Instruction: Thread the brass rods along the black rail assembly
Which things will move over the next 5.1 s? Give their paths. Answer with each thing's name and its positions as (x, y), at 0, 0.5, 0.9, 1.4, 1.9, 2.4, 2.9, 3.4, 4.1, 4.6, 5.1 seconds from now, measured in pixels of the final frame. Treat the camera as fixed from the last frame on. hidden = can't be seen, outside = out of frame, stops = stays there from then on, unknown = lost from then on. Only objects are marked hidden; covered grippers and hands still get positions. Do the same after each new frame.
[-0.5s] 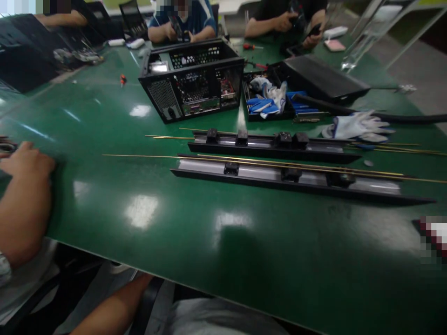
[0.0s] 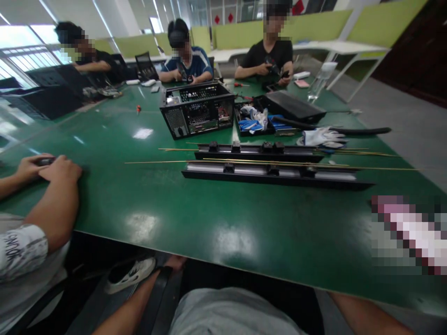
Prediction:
long thin brass rod: (267, 163) (267, 163) (267, 163) (264, 163) (267, 163) (271, 163) (272, 164) (275, 163) (277, 163) (277, 164) (284, 164)

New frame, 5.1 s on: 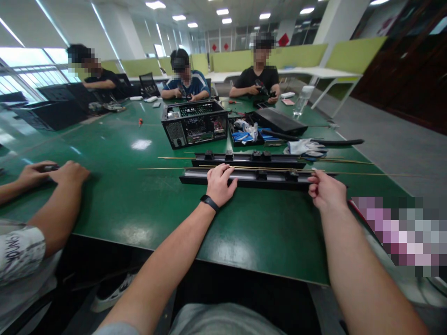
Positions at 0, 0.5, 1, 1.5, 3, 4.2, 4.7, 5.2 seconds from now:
long thin brass rod: (271, 169) (273, 169) (278, 170) (281, 170) (300, 171) (316, 174) (321, 175) (326, 175)

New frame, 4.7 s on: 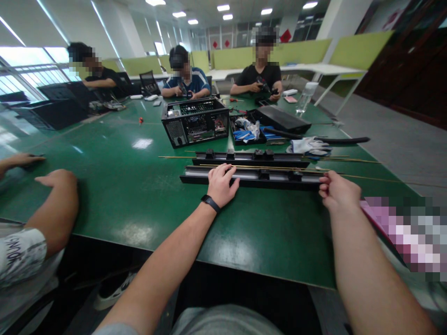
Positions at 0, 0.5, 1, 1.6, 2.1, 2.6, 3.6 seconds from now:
long thin brass rod: (327, 174) (332, 175) (336, 174) (340, 175) (337, 172) (333, 172) (328, 170)

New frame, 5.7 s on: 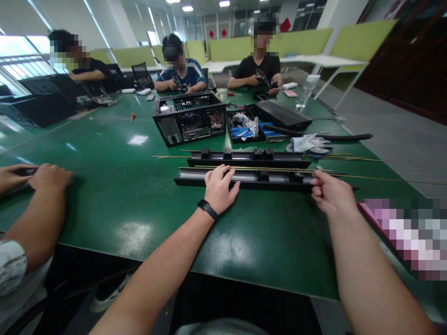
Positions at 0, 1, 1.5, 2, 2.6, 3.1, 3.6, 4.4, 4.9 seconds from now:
long thin brass rod: (316, 172) (299, 171) (285, 170) (279, 170) (271, 169) (267, 170) (262, 169) (254, 169) (249, 169)

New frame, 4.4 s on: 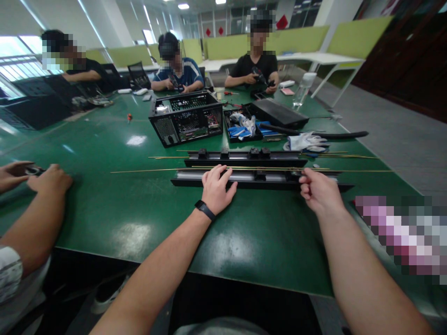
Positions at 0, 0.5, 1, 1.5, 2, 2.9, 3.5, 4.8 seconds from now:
long thin brass rod: (250, 168) (245, 168) (239, 168) (234, 168) (230, 168) (224, 168) (215, 168) (206, 168)

